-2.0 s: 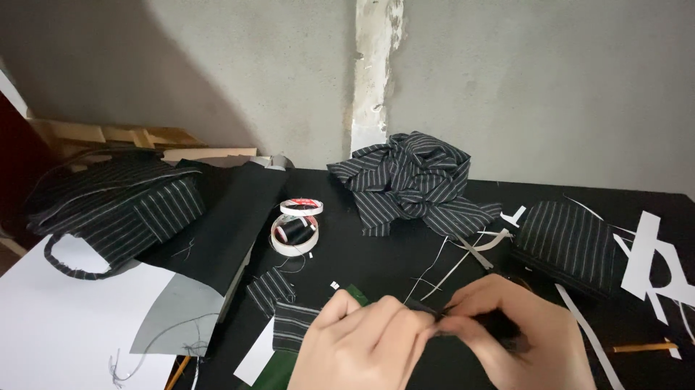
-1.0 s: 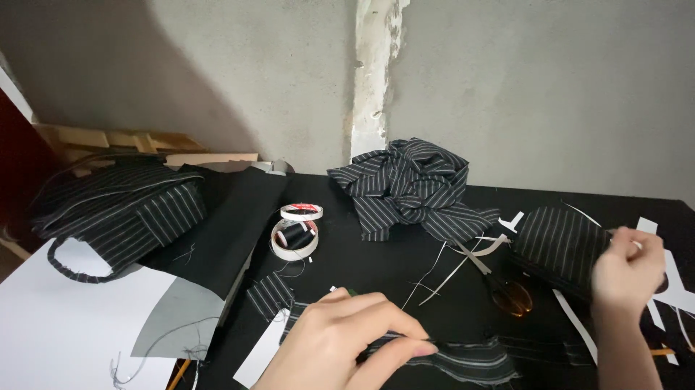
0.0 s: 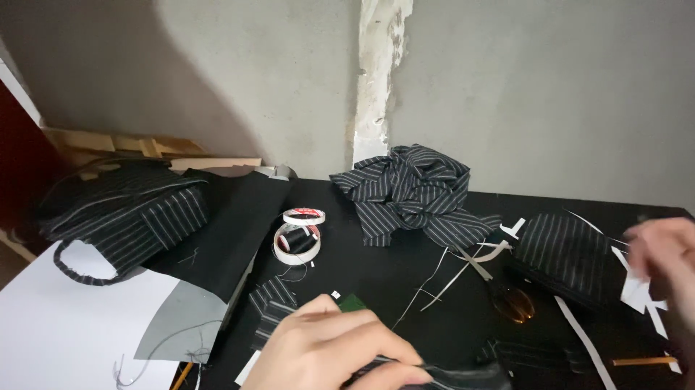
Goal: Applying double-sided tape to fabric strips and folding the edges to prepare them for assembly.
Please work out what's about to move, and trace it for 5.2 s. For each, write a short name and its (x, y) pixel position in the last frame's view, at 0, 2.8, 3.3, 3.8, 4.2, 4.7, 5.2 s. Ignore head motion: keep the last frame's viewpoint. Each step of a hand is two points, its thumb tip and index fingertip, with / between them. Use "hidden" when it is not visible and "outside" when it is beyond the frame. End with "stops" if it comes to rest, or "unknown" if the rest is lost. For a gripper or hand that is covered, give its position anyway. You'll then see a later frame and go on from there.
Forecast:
pinstriped fabric strip with white backing: (429, 375) outside outside (391, 371) (406, 388) (407, 378) (413, 385)
right hand: (642, 231)/(628, 239) outside outside (413, 377)/outside outside (431, 379)/outside (435, 384)/outside

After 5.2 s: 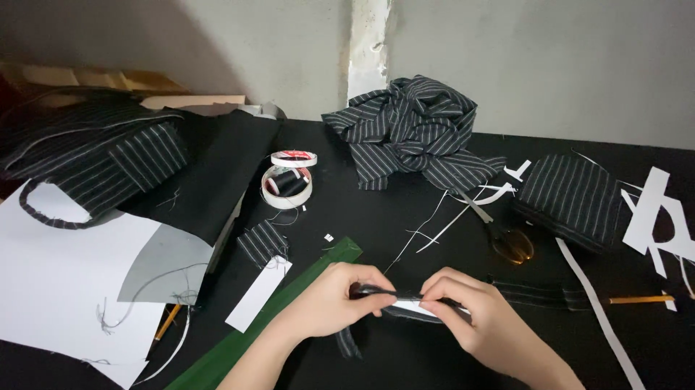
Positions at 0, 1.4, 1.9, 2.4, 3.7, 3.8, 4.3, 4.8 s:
pinstriped fabric strip with white backing: (407, 305) (376, 260) (360, 242) (372, 251) (375, 278) (375, 279) (346, 248) (340, 235)
left hand: (394, 301)/(394, 304) (360, 260)/(367, 258) (341, 248)/(348, 243) (360, 254)/(364, 250) (362, 276)/(371, 272) (359, 277)/(369, 272) (330, 242)/(338, 239) (327, 235)/(333, 232)

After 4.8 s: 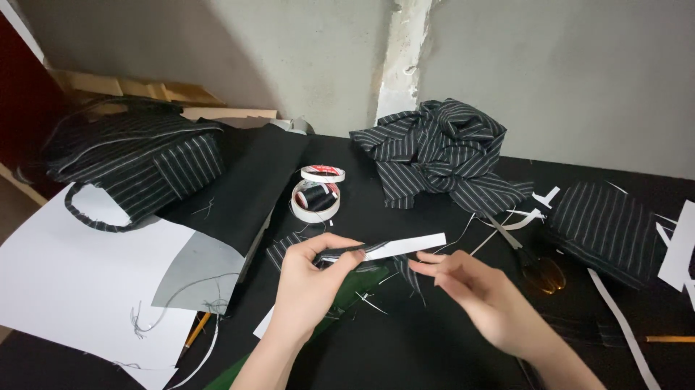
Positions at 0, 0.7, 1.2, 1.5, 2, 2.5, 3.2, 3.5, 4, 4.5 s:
pinstriped fabric strip with white backing: (375, 253) (376, 273) (385, 267) (395, 282) (421, 302) (424, 302) (432, 300) stops
left hand: (363, 253)/(367, 250) (346, 266)/(350, 259) (355, 262)/(361, 260) (378, 284)/(385, 276) (416, 308)/(419, 292) (427, 304)/(419, 302) (427, 305)/(414, 311) (424, 306)/(410, 319) (422, 302)/(408, 312) (419, 303)/(405, 310)
right hand: (441, 274)/(436, 290) (482, 261)/(479, 277) (515, 261)/(495, 273) (558, 298)/(546, 317) (434, 314)/(451, 334) (438, 312)/(457, 329) (437, 311)/(452, 332) (435, 308)/(449, 328) (431, 336)/(426, 319) (429, 332)/(434, 331)

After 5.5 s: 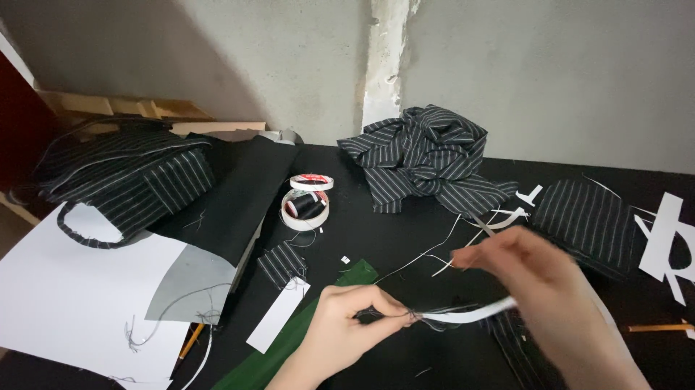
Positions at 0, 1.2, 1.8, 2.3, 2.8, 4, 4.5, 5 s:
pinstriped fabric strip with white backing: (429, 316) (403, 299) (391, 311) (409, 313) (410, 327) (378, 276) (312, 247) (355, 295)
left hand: (414, 319)/(402, 322) (380, 296)/(362, 296) (375, 304)/(354, 301) (394, 310)/(394, 299) (401, 308)/(401, 308) (374, 267)/(371, 285) (303, 237)/(305, 252) (362, 290)/(366, 296)

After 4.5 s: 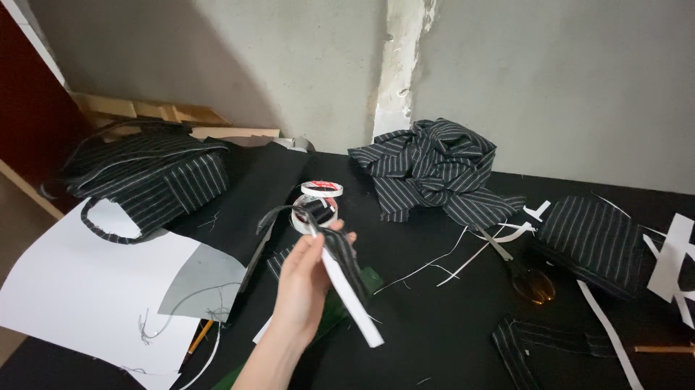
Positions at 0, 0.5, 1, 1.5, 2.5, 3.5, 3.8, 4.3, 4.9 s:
pinstriped fabric strip with white backing: (331, 247) (372, 295) (427, 351) (433, 303) (412, 322) (434, 342) (435, 340) (435, 337) (429, 325)
left hand: (322, 237)/(324, 252) (378, 290)/(382, 296) (425, 336)/(434, 356) (378, 293)/(391, 260) (388, 293)/(402, 287) (425, 341)/(427, 333) (427, 343)/(428, 333) (429, 341)/(425, 333) (419, 321)/(412, 326)

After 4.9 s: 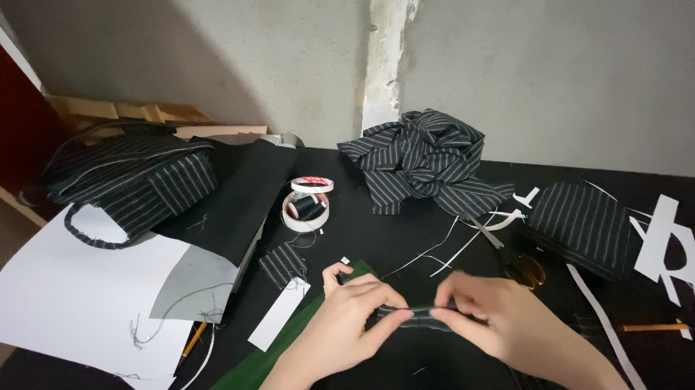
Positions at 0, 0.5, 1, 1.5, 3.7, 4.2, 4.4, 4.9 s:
pinstriped fabric strip with white backing: (419, 317) (407, 309) (405, 307) (406, 306) (420, 310) (424, 328) (425, 350) (410, 346)
left hand: (409, 314)/(402, 319) (398, 306)/(393, 308) (397, 305)/(393, 306) (398, 303)/(391, 307) (399, 301)/(395, 309) (404, 318)/(399, 324) (418, 337)/(416, 340) (432, 338)/(429, 325)
right hand: (435, 321)/(441, 318) (421, 305)/(439, 316) (416, 308)/(434, 322) (415, 308)/(435, 321) unknown

